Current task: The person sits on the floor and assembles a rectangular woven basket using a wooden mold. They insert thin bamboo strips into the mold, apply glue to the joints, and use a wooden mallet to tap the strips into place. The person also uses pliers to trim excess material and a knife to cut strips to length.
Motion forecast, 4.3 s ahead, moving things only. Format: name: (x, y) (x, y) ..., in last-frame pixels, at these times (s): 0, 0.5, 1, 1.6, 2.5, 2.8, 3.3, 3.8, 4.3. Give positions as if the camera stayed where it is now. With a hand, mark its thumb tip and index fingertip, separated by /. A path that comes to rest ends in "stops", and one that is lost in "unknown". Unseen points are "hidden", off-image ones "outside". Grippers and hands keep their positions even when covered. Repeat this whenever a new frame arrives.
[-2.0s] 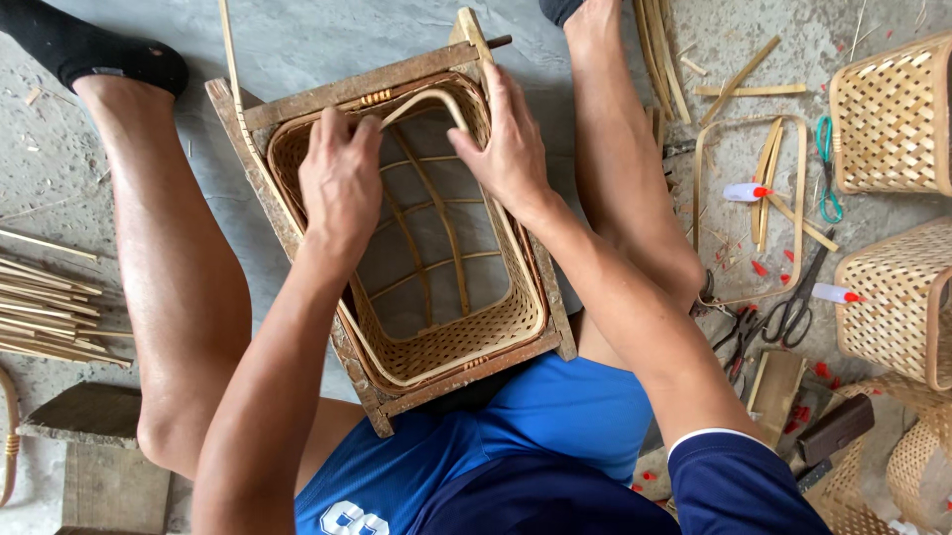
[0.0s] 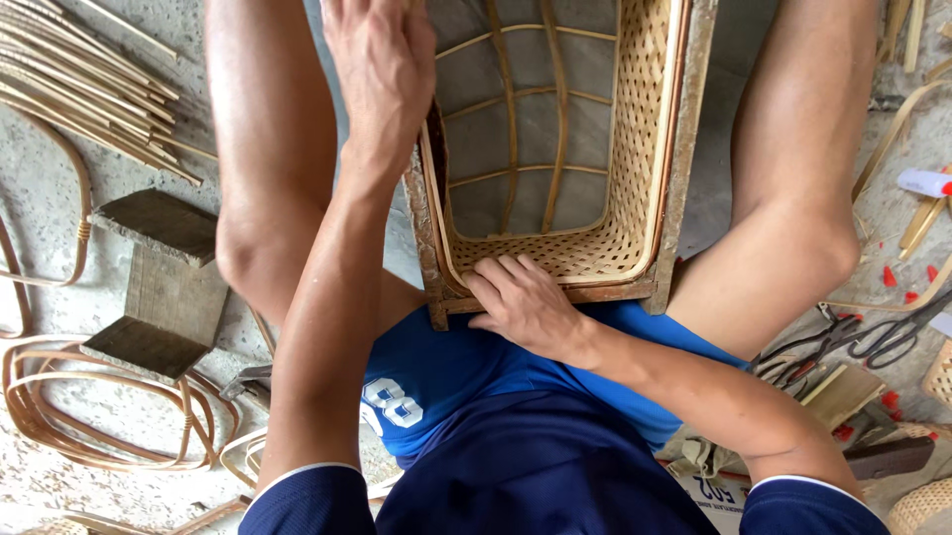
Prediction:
pale bent bamboo rim strip: (543, 285) (554, 279) (555, 121) (552, 122) (547, 123) (534, 124) (527, 138) (525, 143) (538, 143)
right hand: (477, 329)/(469, 278) (482, 312)/(476, 264) outside outside outside outside outside outside outside

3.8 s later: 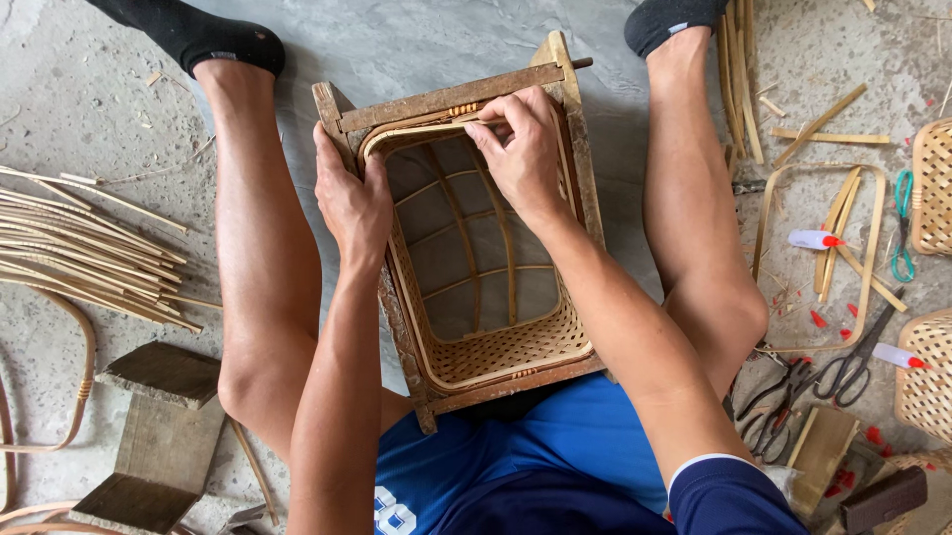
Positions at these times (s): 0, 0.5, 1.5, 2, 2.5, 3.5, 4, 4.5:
pale bent bamboo rim strip: (479, 259) (489, 258) (410, 250) (462, 253) (465, 252) (473, 249) stops
dark-handled cutting pliers: hidden hidden hidden (750, 394) (671, 305) (469, 175) (703, 261) (776, 459)
left hand: (373, 155)/(318, 118) (461, 135)/(447, 113) (344, 156)/(334, 148) (417, 136)/(404, 128) unknown
right hand: (468, 128)/(486, 118) (475, 129)/(488, 123) (714, 386)/(738, 371) (725, 397)/(763, 369) (655, 325)/(661, 297) (454, 191)/(472, 179) (673, 263)/(675, 268) (770, 446)/(774, 463)

